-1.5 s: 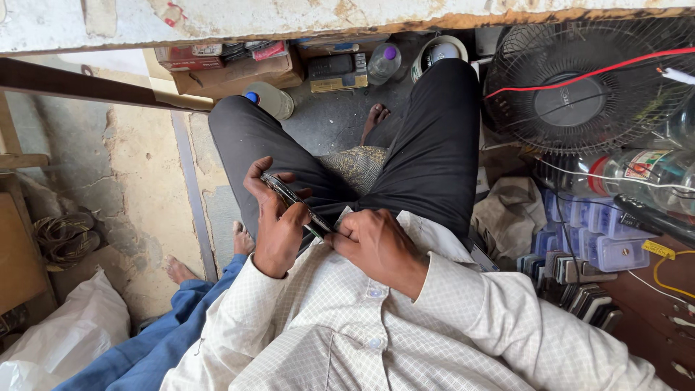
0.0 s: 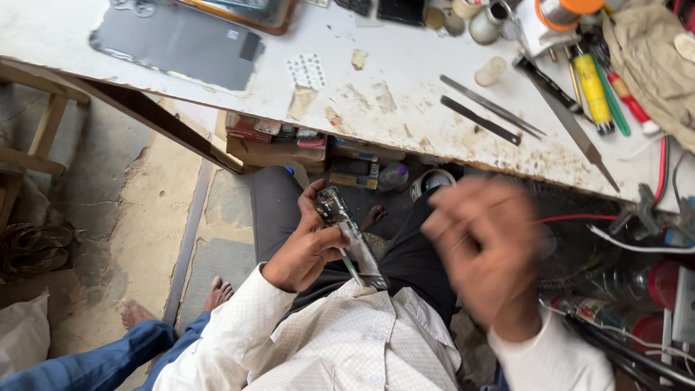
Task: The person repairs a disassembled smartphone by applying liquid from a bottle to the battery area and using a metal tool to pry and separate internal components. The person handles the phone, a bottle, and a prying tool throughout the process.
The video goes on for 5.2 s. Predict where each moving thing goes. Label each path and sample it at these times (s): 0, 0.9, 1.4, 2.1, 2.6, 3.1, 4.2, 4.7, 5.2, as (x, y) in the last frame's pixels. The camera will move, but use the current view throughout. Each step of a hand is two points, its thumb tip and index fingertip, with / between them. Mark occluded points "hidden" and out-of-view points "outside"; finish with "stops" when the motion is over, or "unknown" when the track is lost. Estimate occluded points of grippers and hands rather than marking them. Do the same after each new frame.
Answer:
disassembled smartphone chassis: (351, 237) (468, 1) (472, 16) (454, 33) (458, 38) (440, 43) (509, 51) (509, 81) (484, 87)
silver phone battery with yellow edges: hidden (402, 44) (402, 48) (406, 49) (398, 57) hidden (350, 62) (303, 44) (332, 69)
left hand: (344, 238)/(323, 183) outside (395, 14)/outside (392, 13)/outside (389, 17)/outside (434, 69)/outside (377, 69)/(348, 2) (307, 111)/outside (327, 121)/outside
right hand: (431, 218)/(444, 194) (510, 45)/(522, 2) (519, 49)/(517, 15) (493, 67)/(478, 43) (478, 66)/(480, 20) (465, 64)/(455, 25) (513, 86)/(523, 35) (520, 113)/(518, 68) (501, 114)/(499, 67)

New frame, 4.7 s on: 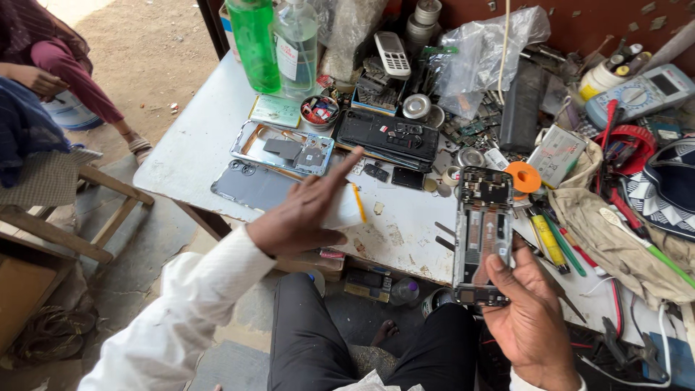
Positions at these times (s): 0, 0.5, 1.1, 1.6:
disassembled smartphone chassis: (484, 236) (466, 239) (431, 224) (434, 225)
silver phone battery with yellow edges: (343, 206) (360, 219) (348, 219) (348, 219)
left hand: (339, 244)/(356, 149) (352, 251)/(381, 170) (383, 188)/(436, 188) (390, 198)/(441, 183)
right hand: (494, 260)/(491, 227) (478, 260)/(476, 225) (452, 240)/(447, 212) (436, 243)/(453, 214)

